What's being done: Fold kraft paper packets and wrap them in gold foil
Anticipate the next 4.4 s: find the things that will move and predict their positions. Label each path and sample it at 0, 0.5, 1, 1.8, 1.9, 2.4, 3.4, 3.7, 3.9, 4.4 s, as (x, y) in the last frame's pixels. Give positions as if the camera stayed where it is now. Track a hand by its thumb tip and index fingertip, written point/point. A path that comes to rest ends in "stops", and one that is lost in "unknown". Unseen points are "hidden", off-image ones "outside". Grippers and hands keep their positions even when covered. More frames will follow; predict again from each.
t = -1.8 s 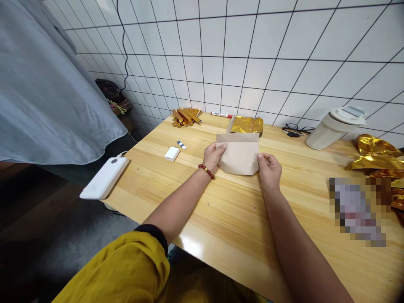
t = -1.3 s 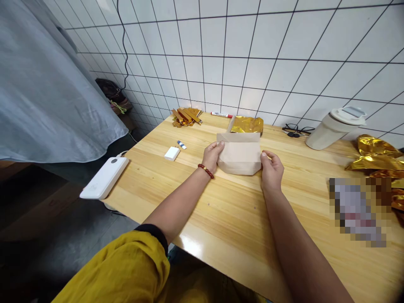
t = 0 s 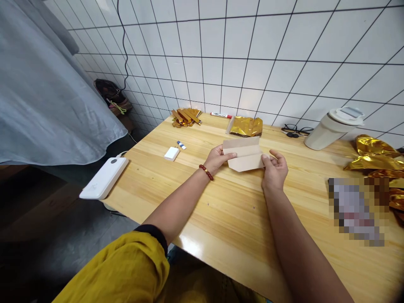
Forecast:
kraft-backed gold foil sheet: (244, 154) (240, 153) (243, 156) (239, 151) (238, 149) (237, 150) (231, 151) stops
left hand: (236, 154)/(234, 146) (233, 150)/(231, 147) (234, 151)/(234, 150) (227, 145)/(223, 142) (230, 148)/(228, 143) (231, 146)/(230, 143) (237, 151)/(239, 149) (221, 137)/(230, 143) (220, 137)/(230, 140) (232, 146)/(232, 145)
right hand: (263, 156)/(270, 152) (253, 159)/(258, 150) (255, 156)/(264, 149) (247, 159)/(254, 163) (246, 159)/(254, 164) (244, 160)/(250, 164) (242, 160)/(242, 160) (240, 162)/(241, 164) (240, 161)/(242, 163) (251, 156)/(248, 157)

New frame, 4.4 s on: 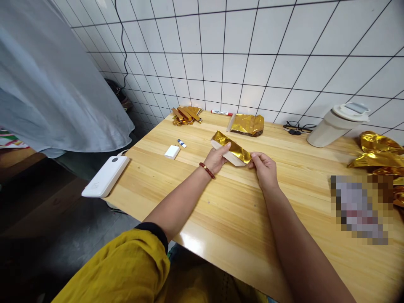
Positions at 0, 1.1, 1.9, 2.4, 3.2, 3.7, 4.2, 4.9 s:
left hand: (233, 144)/(233, 143) (231, 142)/(229, 145) (232, 148)/(233, 142) (229, 142)/(231, 140) (228, 146)/(232, 139) (231, 152)/(233, 143) (239, 153)/(239, 149) (238, 153)/(238, 149)
right hand: (252, 153)/(249, 155) (242, 158)/(245, 162) (242, 158)/(244, 162) (239, 161)/(242, 162) (240, 162)/(241, 161) (240, 164)/(240, 160) (242, 160)/(243, 158) (241, 160)/(241, 159)

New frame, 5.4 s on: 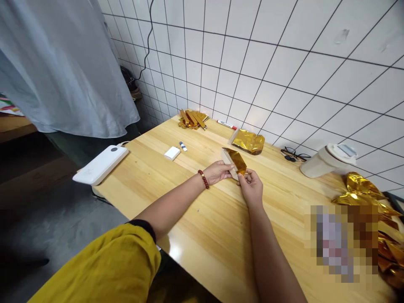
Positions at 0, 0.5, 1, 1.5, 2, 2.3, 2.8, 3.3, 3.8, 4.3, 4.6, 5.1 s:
left hand: (237, 166)/(237, 166) (243, 175)/(241, 171) (239, 161)/(237, 157) (240, 159)/(239, 156) (243, 161)/(242, 158) (243, 162)/(242, 158) (233, 150)/(237, 152) (236, 154)/(239, 153) (230, 157)/(232, 149) (227, 158)/(230, 149) (229, 156)/(230, 150) (230, 160)/(230, 153)
right hand: (238, 173)/(242, 171) (240, 175)/(244, 171) (241, 175)/(244, 172) (238, 175)/(251, 164) (258, 171)/(253, 169) (247, 171)/(247, 171) (249, 172)/(249, 172) (242, 173)/(244, 172) (240, 176)/(241, 171) (244, 178)/(240, 171) (243, 178)/(242, 170) (246, 177)/(242, 170)

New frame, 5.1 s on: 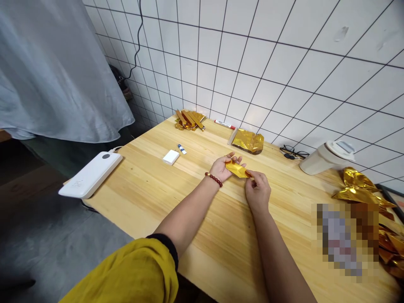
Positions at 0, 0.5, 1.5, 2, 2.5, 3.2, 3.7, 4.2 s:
kraft-backed gold foil sheet: (237, 170) (248, 162) (246, 164) (245, 163) (247, 164) (256, 160) (257, 163) (253, 161)
left hand: (233, 161)/(232, 154) (243, 157)/(243, 156) (243, 156)/(243, 157) (233, 149)/(238, 155) (240, 158)/(240, 156) (267, 216)/(286, 197) unknown
right hand: (251, 178)/(246, 171) (257, 173)/(253, 173) (255, 173)/(252, 176) (256, 173)/(253, 174) (259, 172)/(255, 172) (269, 171)/(260, 175) (268, 171)/(261, 174) (266, 171)/(258, 174)

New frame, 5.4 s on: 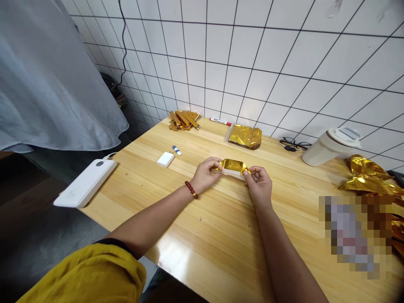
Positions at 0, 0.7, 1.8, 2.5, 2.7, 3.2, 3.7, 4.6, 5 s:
left hand: (223, 173)/(223, 170) (227, 170)/(227, 169) (225, 169)/(223, 167) (224, 167)/(221, 161) (223, 165)/(219, 159) (224, 164)/(222, 160) (224, 165)/(225, 161) (227, 167)/(227, 162) (227, 170)/(227, 163)

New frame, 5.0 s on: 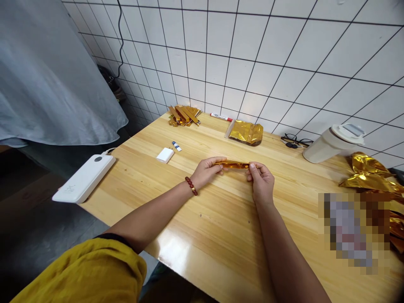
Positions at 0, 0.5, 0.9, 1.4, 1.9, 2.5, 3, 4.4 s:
left hand: (227, 167)/(228, 160) (228, 166)/(229, 160) (226, 163)/(230, 159) (227, 165)/(231, 160) (228, 168)/(232, 157) (225, 162)/(229, 154) (224, 160)/(219, 149) (223, 164)/(227, 158)
right hand: (251, 164)/(249, 164) (249, 168)/(252, 159) (247, 166)/(245, 161) (249, 166)/(242, 160) (249, 165)/(241, 161) (246, 167)/(236, 166) (238, 171)/(238, 161) (243, 168)/(245, 163)

